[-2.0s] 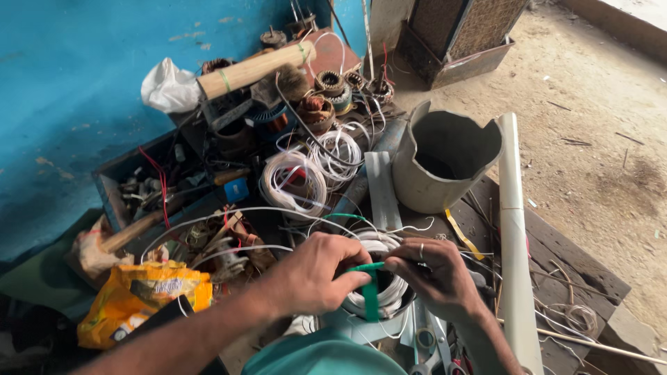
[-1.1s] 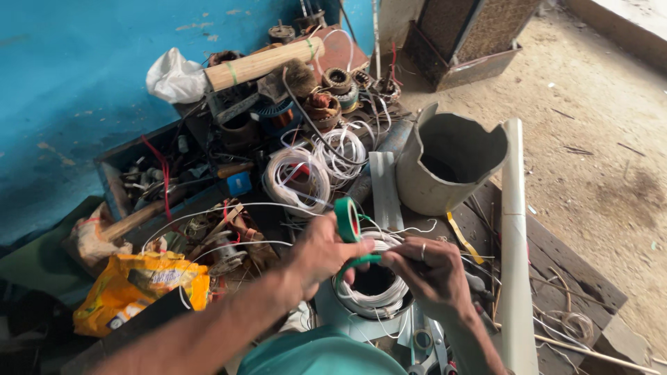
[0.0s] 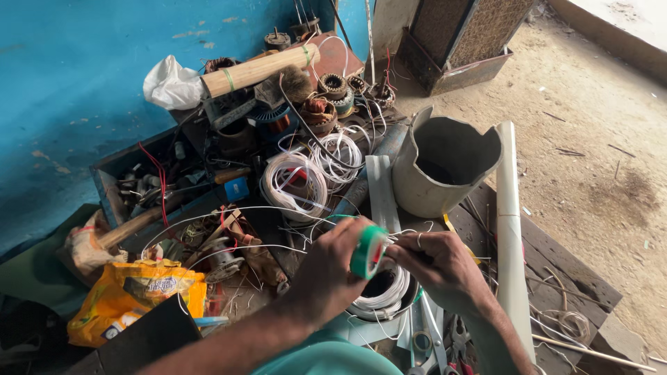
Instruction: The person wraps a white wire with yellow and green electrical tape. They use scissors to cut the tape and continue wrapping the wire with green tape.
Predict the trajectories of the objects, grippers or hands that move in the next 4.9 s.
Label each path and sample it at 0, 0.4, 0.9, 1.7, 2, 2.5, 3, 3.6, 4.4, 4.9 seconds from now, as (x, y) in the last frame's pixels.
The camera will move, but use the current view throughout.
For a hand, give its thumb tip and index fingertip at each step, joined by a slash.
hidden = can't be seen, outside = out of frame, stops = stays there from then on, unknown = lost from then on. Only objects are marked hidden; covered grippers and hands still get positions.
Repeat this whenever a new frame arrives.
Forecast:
green tape roll: (368, 252) (358, 222) (381, 301) (342, 244) (359, 244) (373, 293) (356, 266) (366, 240) (340, 260) (379, 245)
white wire wrapped in green tape: (392, 248) (385, 260) (394, 265) (387, 258) (379, 270) (400, 262) (389, 255) (376, 270) (386, 252) (392, 265)
left hand: (386, 264)/(374, 237) (381, 249)/(374, 242) (383, 263)/(375, 274) (381, 245)/(354, 243) (378, 266)/(371, 269) (377, 270)/(378, 267) (375, 264)/(367, 254) (373, 266)/(377, 259) (375, 257)/(360, 251) (384, 268)/(377, 247)
right hand: (395, 256)/(392, 252) (398, 262)/(400, 260) (404, 264)/(398, 261) (392, 260)/(393, 258) (391, 268)/(390, 263) (400, 276)/(394, 260) (389, 259)/(388, 258) (385, 268)/(382, 260) (396, 255)/(396, 254) (403, 262)/(402, 256)

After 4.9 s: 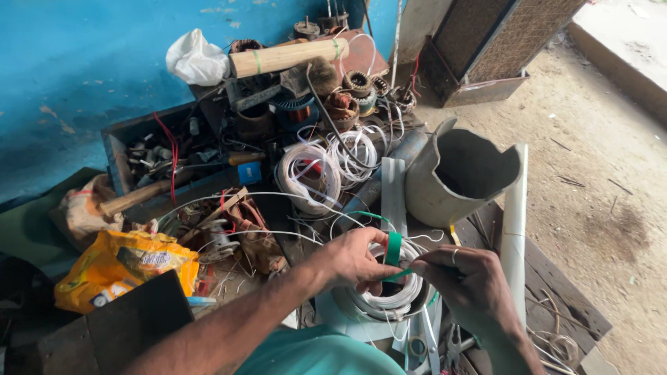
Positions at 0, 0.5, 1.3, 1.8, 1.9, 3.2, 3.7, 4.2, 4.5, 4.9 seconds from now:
green tape roll: (393, 250) (393, 281) (361, 264) (394, 283) (390, 278) (375, 240) (400, 286) (389, 274) (374, 279) (404, 262)
white wire wrapped in green tape: (406, 272) (417, 258) (420, 253) (420, 260) (423, 255) (425, 260) (428, 256) (425, 245) (426, 244) (416, 250)
left hand: (397, 274)/(389, 252) (389, 268)/(395, 264) (395, 259)/(386, 253) (394, 270)/(387, 244) (396, 258)/(394, 253) (398, 259)/(394, 248) (397, 267)/(391, 273) (388, 254)/(386, 268) (395, 250)/(390, 258) (394, 259)/(406, 267)
right hand: (420, 270)/(418, 264) (418, 265)/(413, 254) (405, 255)/(405, 251) (408, 263)/(407, 258) (410, 259)/(408, 252) (412, 265)/(412, 259) (415, 255)/(414, 247) (372, 278)/(384, 257) (367, 286)/(376, 281) (393, 269)/(410, 235)

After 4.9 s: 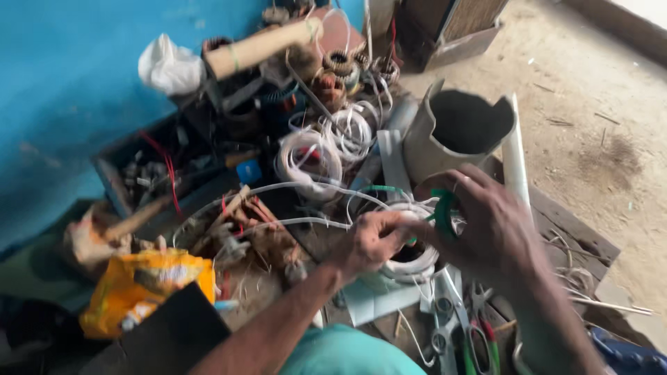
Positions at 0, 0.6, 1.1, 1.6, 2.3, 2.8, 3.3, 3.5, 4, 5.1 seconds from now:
green tape roll: (445, 216) (460, 215) (451, 216) (457, 209) (464, 206) (481, 200) (450, 305) (431, 304) stops
white wire wrapped in green tape: (428, 219) (422, 229) (418, 234) (421, 227) (424, 224) (424, 219) (433, 217) (421, 190) (437, 199) (433, 213)
left hand: (407, 232)/(420, 238) (414, 239)/(407, 232) (413, 233)/(413, 247) (415, 246)/(407, 238) (418, 234)/(414, 233) (405, 208)/(406, 240) (398, 242)/(394, 227) (382, 223)/(377, 202) (396, 219)/(404, 204) (416, 212)/(417, 204)
right hand: (411, 239)/(422, 205) (429, 226)/(442, 218) (430, 231)/(439, 221) (431, 228)/(443, 221) (430, 224)/(444, 217) (447, 209)/(450, 205) (446, 278)/(446, 284) (443, 280)/(449, 277) (454, 214)/(457, 192) (450, 238)/(456, 226)

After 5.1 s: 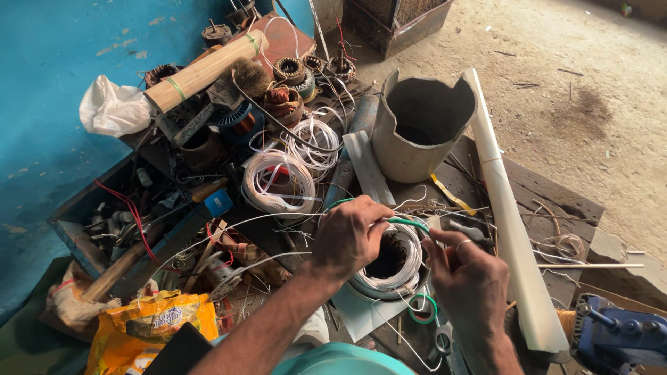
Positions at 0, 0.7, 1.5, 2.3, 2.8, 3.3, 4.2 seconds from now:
white wire wrapped in green tape: (406, 221) (408, 234) (397, 227) (380, 227) (379, 225) (382, 224) (400, 231)
left hand: (389, 224)/(389, 216) (373, 233)/(390, 220) (357, 240)/(366, 230) (360, 251)/(350, 215) (350, 238)/(345, 209) (358, 243)/(355, 236) (362, 266)/(353, 227)
right hand: (428, 245)/(433, 230) (412, 276)/(419, 249) (402, 275)/(409, 249) (392, 239)/(393, 226) (398, 235)/(397, 225) (373, 287)/(365, 263) (370, 302)/(366, 273)

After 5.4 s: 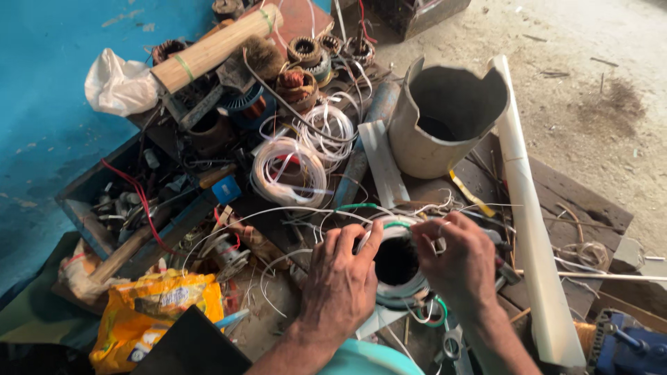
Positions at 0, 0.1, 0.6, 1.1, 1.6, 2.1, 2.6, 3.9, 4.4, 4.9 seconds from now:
white wire wrapped in green tape: (398, 224) (399, 225) (405, 226) (413, 233) (415, 232) (414, 230) (405, 231) (397, 236) (403, 239) (408, 235)
right hand: (416, 236)/(413, 228) (412, 235)/(412, 229) (426, 259)/(411, 229) (437, 273)/(408, 235) (437, 287)/(408, 233) (434, 297)/(418, 238) (437, 293)/(430, 277) (430, 296)/(425, 287) (446, 259)/(439, 248) (435, 274)/(437, 247)

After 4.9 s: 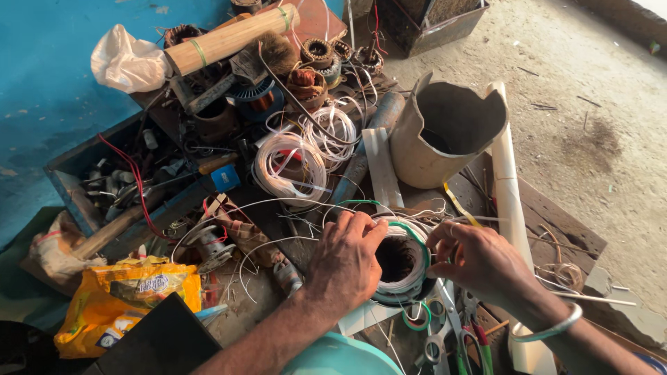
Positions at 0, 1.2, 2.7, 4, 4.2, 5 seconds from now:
yellow tape roll: hidden hidden hidden (436, 292) (425, 293) (458, 294)
left hand: (369, 261)/(382, 226) (382, 251)/(383, 234) (363, 266)/(374, 226) (433, 313)/(435, 268) (416, 310)/(425, 266) (457, 314)/(453, 275)
right hand: (428, 275)/(432, 250) (408, 253)/(434, 265) (487, 264)/(484, 249) (433, 316)/(439, 296) (419, 317)/(422, 292) (461, 338)/(459, 304)

